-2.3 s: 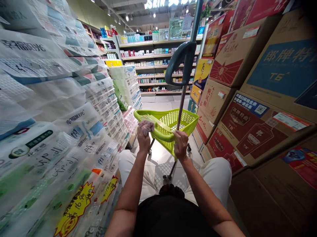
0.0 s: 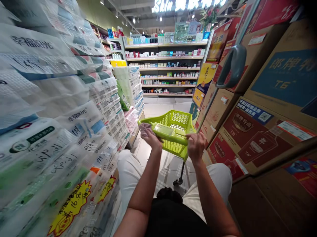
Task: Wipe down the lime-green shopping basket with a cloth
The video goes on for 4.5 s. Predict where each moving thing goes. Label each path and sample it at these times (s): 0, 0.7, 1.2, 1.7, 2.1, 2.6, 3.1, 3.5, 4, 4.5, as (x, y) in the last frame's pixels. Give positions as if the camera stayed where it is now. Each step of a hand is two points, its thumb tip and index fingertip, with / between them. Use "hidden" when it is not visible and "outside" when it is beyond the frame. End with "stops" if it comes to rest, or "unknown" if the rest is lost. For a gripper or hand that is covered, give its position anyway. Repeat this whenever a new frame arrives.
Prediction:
grayish-pink cloth: (145, 129) (138, 126) (147, 123) (146, 127) (146, 128) (147, 129) (152, 135) (150, 135) (149, 135) (150, 139)
left hand: (146, 129)/(145, 129) (138, 124)/(137, 123) (151, 125)/(151, 125) (155, 127)/(151, 130) (150, 127)/(149, 128) (156, 127)/(153, 130) (162, 135)/(159, 135) (152, 134)/(150, 133) (149, 132)/(146, 129) (153, 138)/(152, 132)
right hand: (190, 136)/(185, 137) (187, 138)/(187, 140) (186, 140)/(185, 140) (190, 142)/(187, 141) (192, 143)/(188, 141) (195, 141)/(191, 141) (186, 134)/(185, 127) (175, 133)/(172, 129) (180, 133)/(176, 131) (185, 133)/(181, 131)

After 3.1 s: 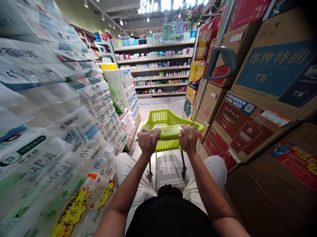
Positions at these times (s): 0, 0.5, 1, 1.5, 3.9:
grayish-pink cloth: (148, 136) (146, 136) (145, 136) (146, 140) (151, 147)
left hand: (157, 136)/(155, 136) (148, 136)/(146, 135) (145, 134)/(142, 131) (149, 140)/(148, 133) (153, 145)/(151, 142)
right hand: (181, 132)/(179, 126) (171, 132)/(167, 129) (175, 132)/(171, 130) (180, 131)/(176, 130) (185, 131)/(181, 131)

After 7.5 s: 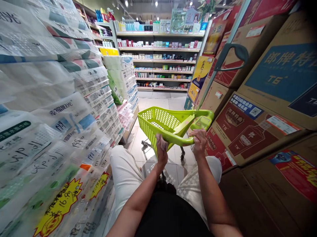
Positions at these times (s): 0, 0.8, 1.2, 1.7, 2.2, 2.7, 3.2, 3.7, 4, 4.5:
lime-green shopping basket cart: (168, 126) (166, 127) (165, 127) (166, 127) (165, 127) (163, 127) stops
grayish-pink cloth: (162, 143) (164, 133) (179, 134) (182, 130) (184, 126) (171, 130) (155, 130) (155, 136) (155, 141) (163, 134)
left hand: (166, 143)/(162, 135) (166, 133)/(168, 131) (175, 137)/(184, 135) unknown
right hand: (194, 136)/(189, 138) (198, 137)/(191, 136) (206, 139)/(200, 143) (206, 138)/(200, 142) (206, 139)/(200, 142) (205, 136)/(200, 139) stops

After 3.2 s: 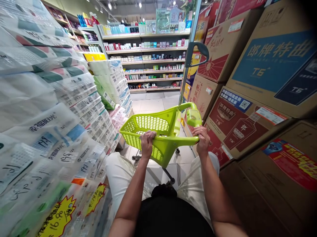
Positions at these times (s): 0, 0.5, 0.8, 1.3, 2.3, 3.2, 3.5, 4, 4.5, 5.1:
grayish-pink cloth: (149, 135) (149, 142) (150, 147) (157, 138) (159, 139) (148, 136) (144, 138) (138, 139) (121, 146) (120, 146)
right hand: (199, 135)/(194, 138) (199, 135)/(194, 139) (199, 135)/(194, 139) (199, 135)/(194, 139) (190, 132)/(189, 135) stops

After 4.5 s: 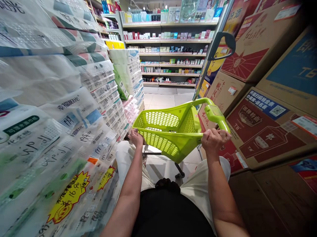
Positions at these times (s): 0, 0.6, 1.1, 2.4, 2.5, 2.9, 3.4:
grayish-pink cloth: (132, 134) (131, 134) (154, 138) (184, 142) (180, 140) (172, 144) (166, 144)
left hand: (136, 134)/(135, 130) (138, 133)/(138, 129) (151, 134)/(150, 131) (185, 140)/(187, 136) (184, 139)/(186, 136) (176, 147)/(176, 143) (169, 143)/(168, 139)
right hand: (207, 132)/(206, 136) (206, 132)/(205, 137) (203, 133)/(201, 136) (212, 132)/(207, 137) (210, 132)/(205, 136) (198, 131)/(193, 133) (196, 133)/(193, 136)

